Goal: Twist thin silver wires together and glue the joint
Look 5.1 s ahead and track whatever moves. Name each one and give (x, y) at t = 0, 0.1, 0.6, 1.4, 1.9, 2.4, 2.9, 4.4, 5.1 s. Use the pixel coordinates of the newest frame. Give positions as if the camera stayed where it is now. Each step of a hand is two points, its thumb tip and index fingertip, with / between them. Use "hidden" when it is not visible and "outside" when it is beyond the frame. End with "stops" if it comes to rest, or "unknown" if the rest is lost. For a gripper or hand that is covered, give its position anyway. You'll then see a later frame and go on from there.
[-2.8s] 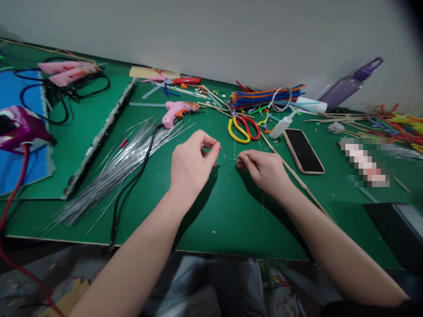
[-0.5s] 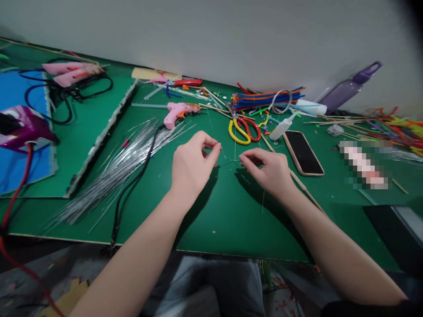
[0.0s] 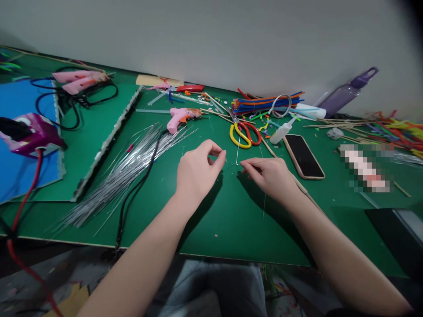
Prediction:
left hand: (225, 154)/(222, 157) (226, 155)/(224, 157) (227, 160)/(225, 162) (230, 163)/(229, 165) (231, 163)/(230, 164) (228, 162)/(228, 165) stops
right hand: (243, 165)/(240, 171) (243, 165)/(239, 170) (243, 165)/(240, 170) (247, 165)/(245, 166) (246, 167)/(244, 167) (246, 166)/(243, 167) (245, 165)/(243, 166) (249, 169)/(246, 165) (256, 161)/(247, 160)

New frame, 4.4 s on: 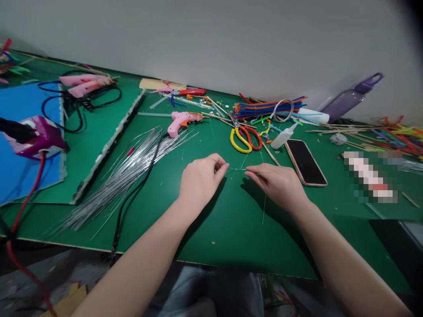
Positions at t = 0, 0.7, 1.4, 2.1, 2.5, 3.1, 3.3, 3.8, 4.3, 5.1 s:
left hand: (227, 165)/(225, 169) (227, 166)/(224, 169) (227, 166)/(224, 169) (226, 165)/(224, 169) (226, 166)/(224, 169) (228, 166)/(225, 166) (228, 162)/(222, 160) (222, 158)/(219, 157) (224, 160)/(220, 154) (227, 158)/(222, 157)
right hand: (249, 175)/(246, 171) (255, 168)/(246, 166) (249, 180)/(241, 175) (250, 173)/(245, 173) (250, 173)/(245, 174) (248, 174)/(244, 175) (250, 174)/(243, 175) (250, 174)/(243, 174) (257, 170)/(250, 168) (248, 171)/(244, 170)

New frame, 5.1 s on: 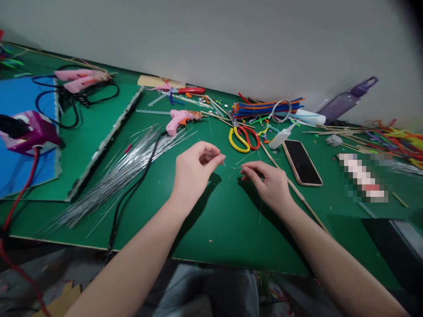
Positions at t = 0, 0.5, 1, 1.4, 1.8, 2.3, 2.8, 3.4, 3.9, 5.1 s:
left hand: (225, 157)/(221, 155) (223, 155)/(221, 155) (222, 154)/(220, 155) (222, 154)/(221, 155) (222, 153)/(220, 155) (222, 154)/(220, 155) (222, 155)/(220, 155) (215, 146)/(210, 137) (218, 154)/(217, 151) (219, 154)/(221, 152)
right hand: (246, 170)/(242, 169) (262, 174)/(254, 167) (252, 169)/(245, 167) (247, 172)/(241, 170) (247, 172)/(240, 171) stops

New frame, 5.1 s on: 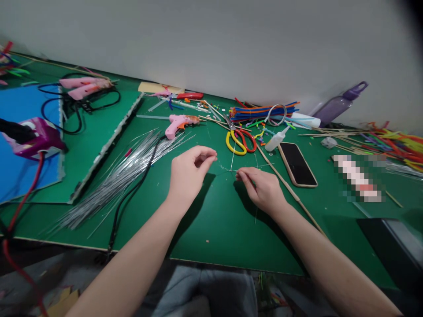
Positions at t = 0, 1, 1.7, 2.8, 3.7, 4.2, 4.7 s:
pink glue gun with orange trigger: (180, 122) (180, 122) (180, 122) (180, 121) (182, 106) (176, 103) (170, 108)
left hand: (215, 157)/(217, 155) (212, 160)/(212, 146) (210, 152)/(202, 139) (168, 131)/(165, 135) (177, 116)/(177, 127) (174, 110)/(173, 113) (173, 122)/(174, 122)

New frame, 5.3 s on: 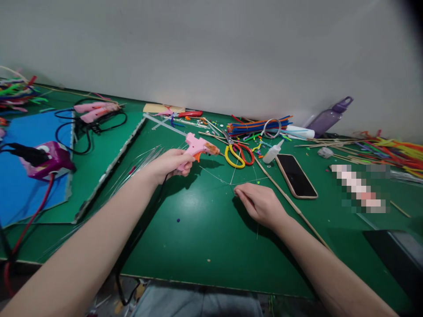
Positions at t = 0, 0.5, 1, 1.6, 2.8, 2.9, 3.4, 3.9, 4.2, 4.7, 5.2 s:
pink glue gun with orange trigger: (197, 146) (201, 151) (202, 153) (203, 155) (205, 160) (205, 161) (205, 162) (203, 160) (202, 156) (204, 161) (204, 163)
left hand: (197, 162)/(188, 165) (200, 166)/(189, 172) (202, 171)/(201, 169) (205, 170)/(205, 172) (206, 173)/(202, 178) (205, 171)/(202, 178) (205, 178)/(199, 178) (203, 178)/(199, 180) (204, 172)/(192, 173) (207, 176)/(196, 184) (205, 179)/(197, 185)

